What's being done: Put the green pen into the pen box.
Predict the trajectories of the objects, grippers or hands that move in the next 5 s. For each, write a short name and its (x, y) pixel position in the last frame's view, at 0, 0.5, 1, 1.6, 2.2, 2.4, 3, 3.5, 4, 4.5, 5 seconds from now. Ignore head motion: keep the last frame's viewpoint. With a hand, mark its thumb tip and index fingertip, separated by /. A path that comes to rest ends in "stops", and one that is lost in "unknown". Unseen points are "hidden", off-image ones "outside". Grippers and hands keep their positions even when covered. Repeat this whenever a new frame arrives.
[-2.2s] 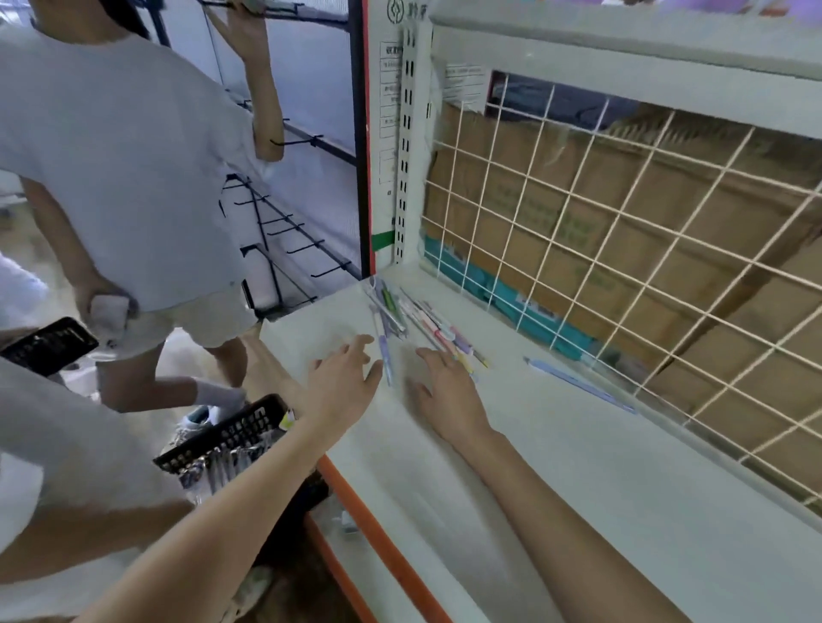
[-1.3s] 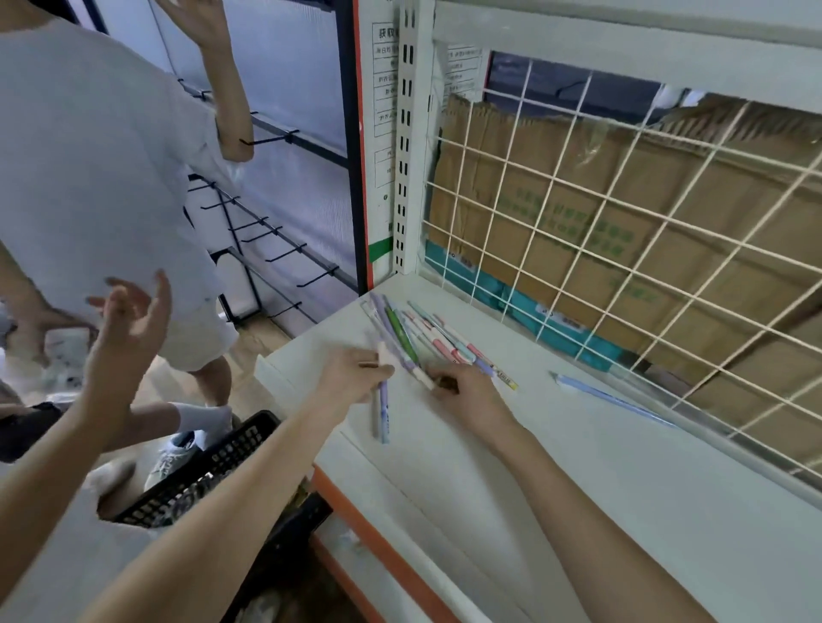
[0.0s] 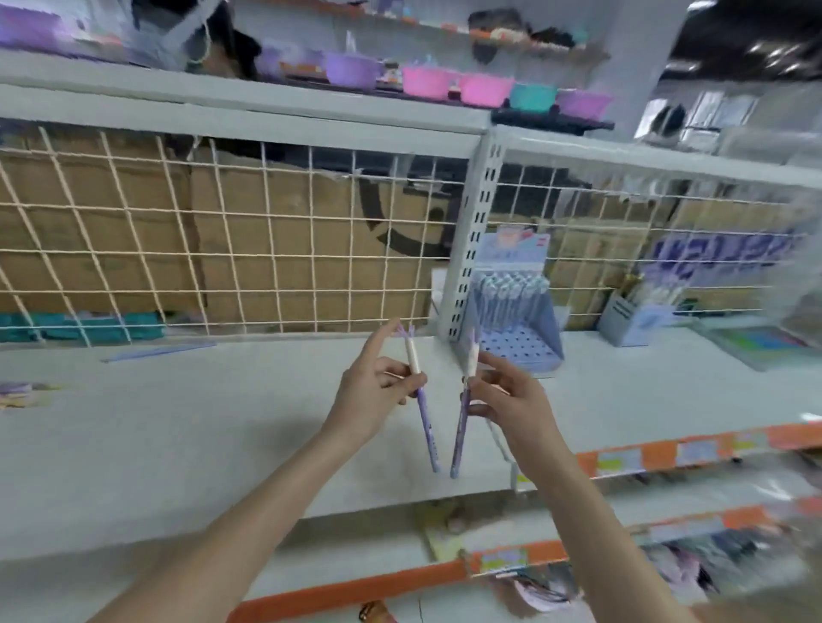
purple and white pen with figure top: (420, 398) (692, 399) (690, 381) (671, 321) (668, 287) (675, 291) (673, 282) (673, 280) (685, 292) (698, 260) (676, 259)
purple and white pen with figure top: (465, 405) (788, 417) (754, 389) (716, 319) (729, 251) (725, 243) (694, 254) (671, 282) hidden hidden hidden
left hand: (427, 377)/(405, 318) (706, 383)/(693, 323) (698, 364)/(688, 320) (666, 303)/(667, 281) (664, 273)/(656, 254) (667, 276)/(661, 259) (665, 270)/(664, 251) (667, 266)/(666, 247) (691, 276)/(679, 244) (679, 294)/(659, 264) (667, 311)/(652, 281)
right hand: (466, 382)/(465, 357) (760, 400)/(756, 376) (729, 386)/(726, 367) (702, 323)/(698, 312) (715, 250)/(733, 228) (710, 241)/(732, 218) (672, 255)/(680, 227) (659, 279)/(646, 279) (687, 263)/(676, 250) (713, 237)/(714, 232) (689, 234)/(688, 231)

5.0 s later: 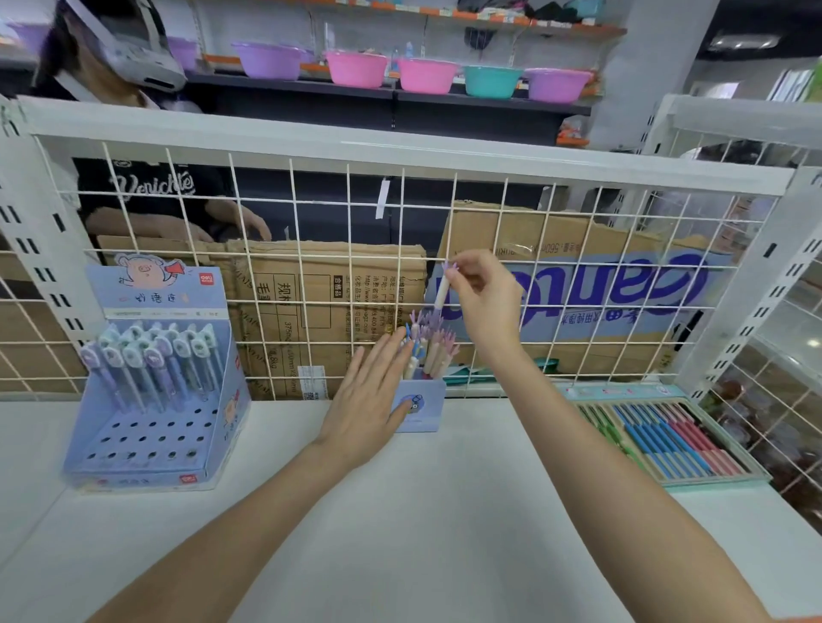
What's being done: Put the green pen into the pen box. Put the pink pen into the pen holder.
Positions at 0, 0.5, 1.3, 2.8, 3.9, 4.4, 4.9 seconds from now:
purple and white pen with figure top: (438, 308) (424, 338) hidden hidden hidden hidden hidden
left hand: (413, 395)/(405, 342) (404, 400)/(409, 344) (346, 438)/(351, 374) outside outside outside outside
right hand: (450, 268)/(449, 264) (444, 340)/(428, 325) (406, 340)/(384, 300) outside outside outside outside

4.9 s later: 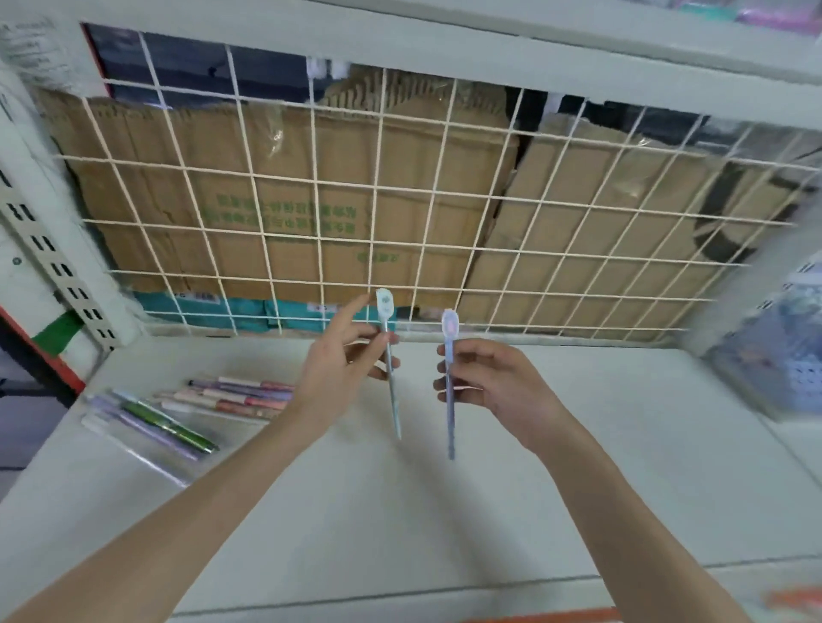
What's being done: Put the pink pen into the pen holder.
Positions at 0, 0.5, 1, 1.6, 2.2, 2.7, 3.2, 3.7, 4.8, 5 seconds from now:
blue pen with oval top: (451, 383) (693, 473) outside outside outside outside outside outside outside outside
mint green pen with oval top: (390, 364) (644, 442) outside outside outside outside outside outside outside outside
left hand: (386, 335)/(379, 298) (632, 413)/(626, 337) outside outside outside outside outside outside outside outside
right hand: (450, 369)/(437, 361) (689, 451)/(693, 383) outside outside outside outside outside outside outside outside

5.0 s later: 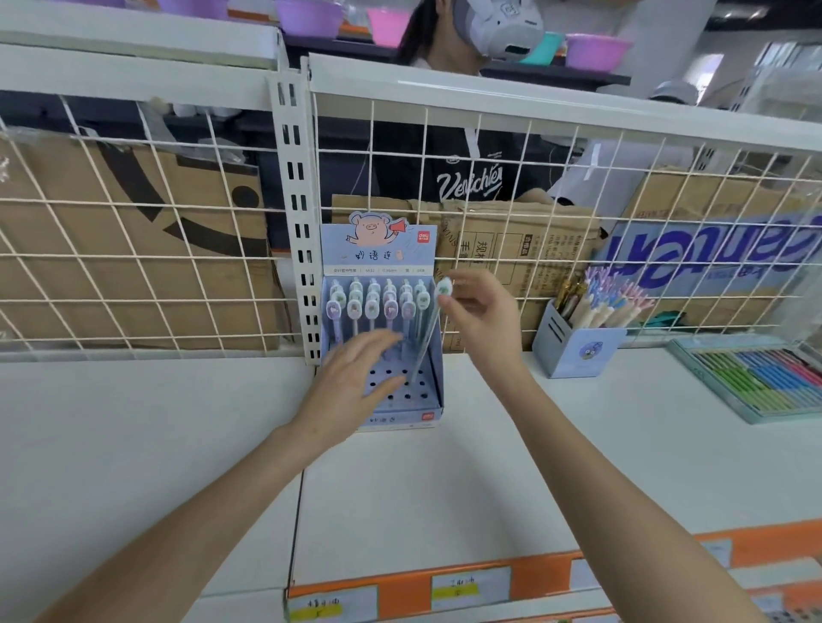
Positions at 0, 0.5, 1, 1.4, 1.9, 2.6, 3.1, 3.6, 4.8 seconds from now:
left hand: (408, 371)/(401, 330) (397, 407)/(409, 379) (396, 405)/(409, 380) (396, 405)/(408, 383) (395, 407)/(408, 383) (187, 487)/(180, 452) outside outside outside
right hand: (439, 297)/(445, 278) (440, 290)/(439, 271) (440, 289)/(438, 270) (429, 313)/(425, 298) (432, 315)/(428, 299) (308, 424)/(275, 391) outside outside outside

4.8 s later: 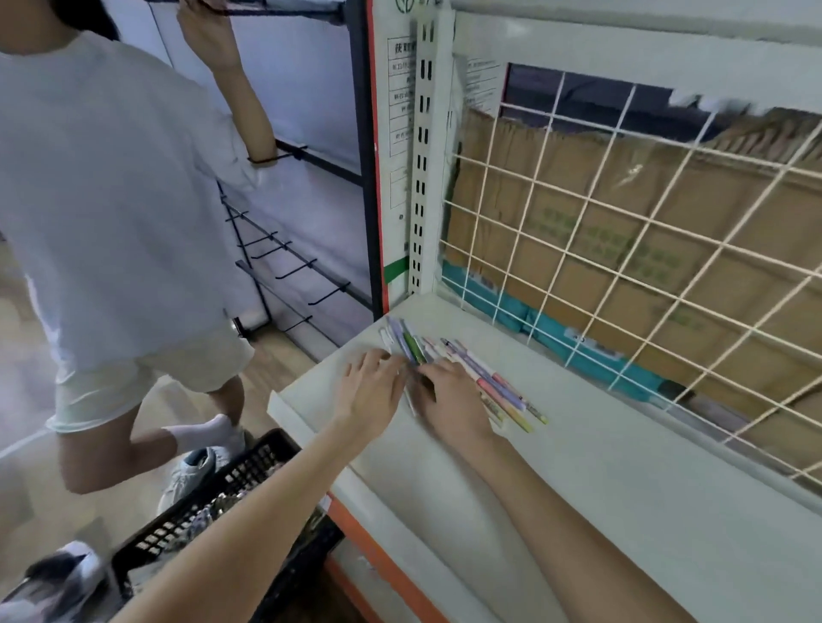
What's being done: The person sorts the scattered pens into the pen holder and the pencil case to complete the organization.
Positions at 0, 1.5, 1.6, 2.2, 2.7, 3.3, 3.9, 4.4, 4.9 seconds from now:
white pen with oval top: (397, 364) (450, 400) (492, 438) outside hidden hidden hidden hidden hidden
purple pen with oval top: (408, 352) (498, 412) (541, 452) outside hidden hidden hidden hidden hidden
left hand: (402, 368)/(404, 361) (471, 404)/(467, 372) (514, 441)/(515, 388) outside unknown
right hand: (412, 379)/(412, 381) (495, 445)/(512, 437) (530, 480)/(551, 471) outside unknown

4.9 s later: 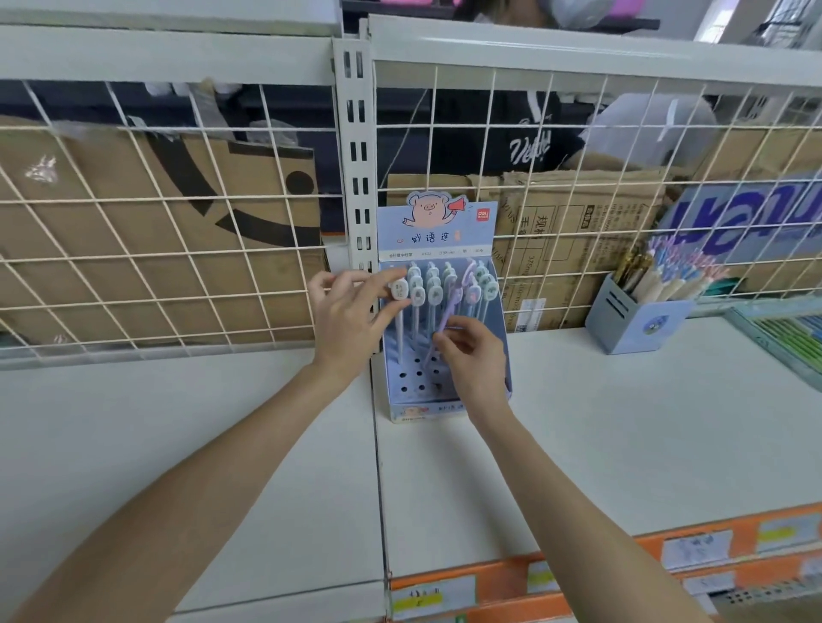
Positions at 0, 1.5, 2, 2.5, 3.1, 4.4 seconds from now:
purple pen with oval top: (447, 317) (417, 333) (417, 333) (413, 328) (413, 328) hidden
left hand: (406, 293)/(398, 265) (418, 299)/(415, 290) (418, 300)/(414, 292) (357, 390)/(357, 350) (117, 558)/(82, 519) outside
right hand: (439, 337)/(440, 323) (421, 354)/(424, 345) (421, 351)/(424, 346) (404, 390)/(387, 365) (187, 521)/(164, 467) outside

